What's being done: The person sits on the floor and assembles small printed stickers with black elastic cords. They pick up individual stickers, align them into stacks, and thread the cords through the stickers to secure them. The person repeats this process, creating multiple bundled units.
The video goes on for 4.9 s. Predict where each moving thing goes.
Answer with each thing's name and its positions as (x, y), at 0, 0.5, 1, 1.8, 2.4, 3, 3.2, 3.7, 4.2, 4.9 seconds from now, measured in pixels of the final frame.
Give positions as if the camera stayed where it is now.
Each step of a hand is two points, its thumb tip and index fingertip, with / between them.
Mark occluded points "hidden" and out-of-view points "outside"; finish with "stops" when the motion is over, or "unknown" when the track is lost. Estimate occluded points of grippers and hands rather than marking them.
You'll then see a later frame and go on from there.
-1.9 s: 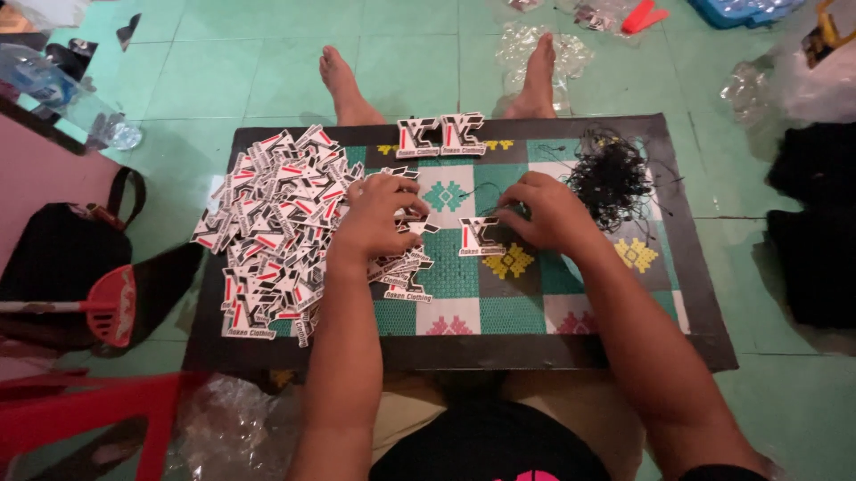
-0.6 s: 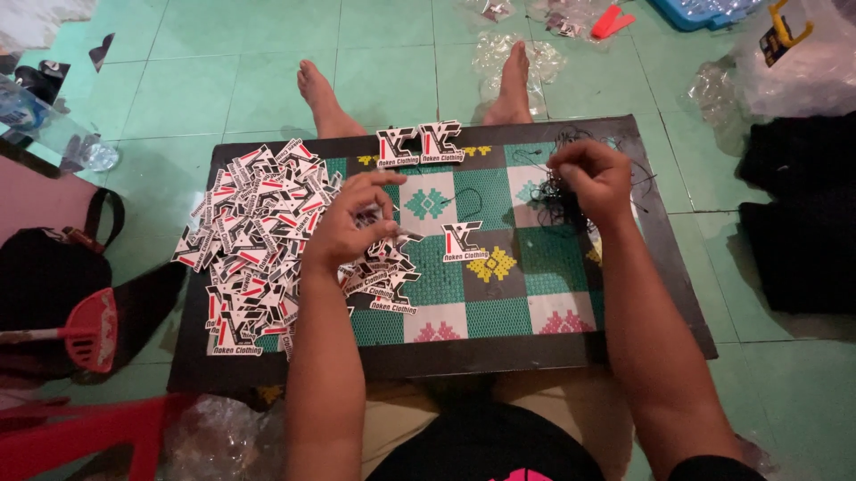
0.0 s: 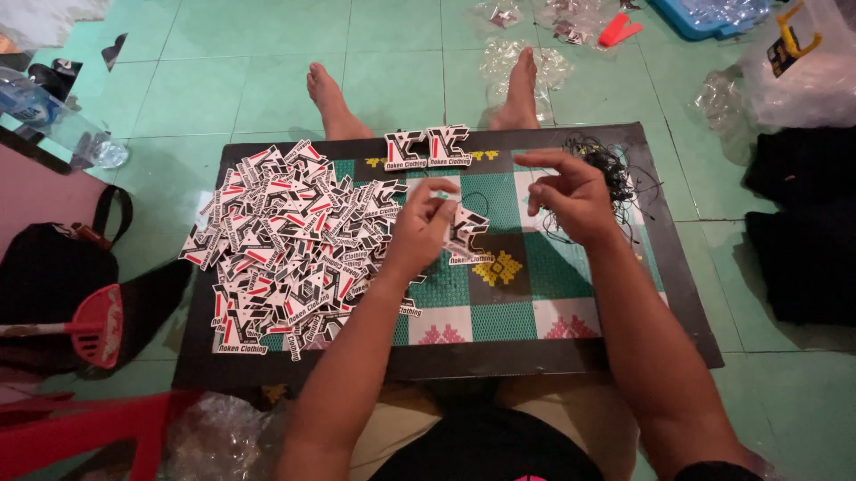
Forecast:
printed NC logo sticker: (464, 224) (469, 253) (458, 234) (462, 265) (458, 259) (455, 253) (458, 245) (458, 211) (461, 211) (467, 209)
black elastic cord: hidden hidden hidden hidden hidden (487, 224) (486, 220) (493, 201) (485, 203) hidden
left hand: (457, 209)/(461, 192) (490, 222)/(494, 212) (459, 196)/(461, 201) (487, 245)/(486, 245) (481, 235)/(480, 230) (473, 235)/(474, 233) (470, 226)/(475, 225) (455, 209)/(447, 182) (451, 198)/(444, 179) (467, 205)/(461, 189)
right hand: (531, 189)/(526, 158) (495, 231)/(464, 201) (515, 221)/(513, 208) (477, 216)/(475, 228) (484, 235)/(474, 221) (507, 222)/(496, 210) (503, 221)/(498, 206) (504, 195)/(500, 180) (488, 197)/(487, 192) (480, 206)/(485, 191)

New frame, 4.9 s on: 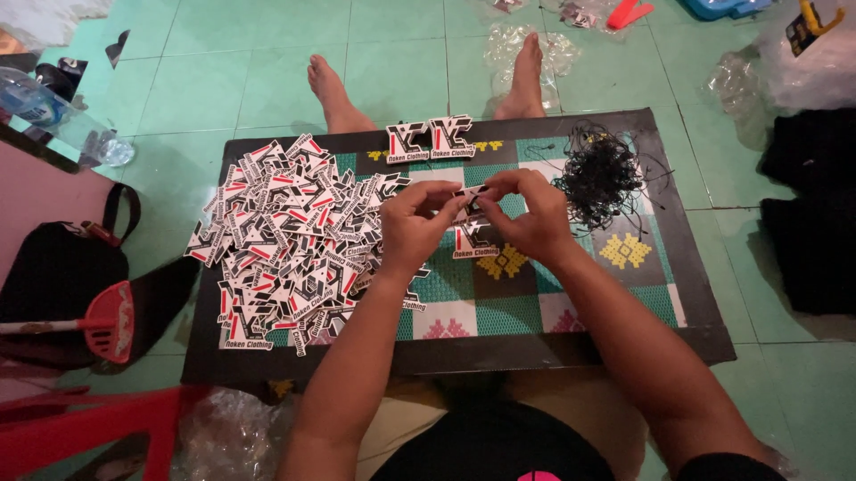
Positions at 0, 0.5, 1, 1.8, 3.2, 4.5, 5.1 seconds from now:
printed NC logo sticker: (469, 202) (474, 204) (471, 215) (475, 221) (491, 225) (475, 236) (475, 235)
black elastic cord: hidden hidden hidden (440, 189) (458, 197) (463, 192) (446, 182)
left hand: (469, 198)/(463, 182) (478, 209)/(472, 195) (469, 208)/(469, 198) (394, 172)/(403, 172) (435, 192)/(428, 193) (438, 195)/(461, 190) (387, 186)/(402, 174)
right hand: (482, 199)/(488, 183) (482, 197)/(481, 184) (478, 208)/(478, 199) (489, 206)/(491, 205) (499, 201)/(495, 199) (476, 217)/(479, 211) (486, 208)/(481, 198)

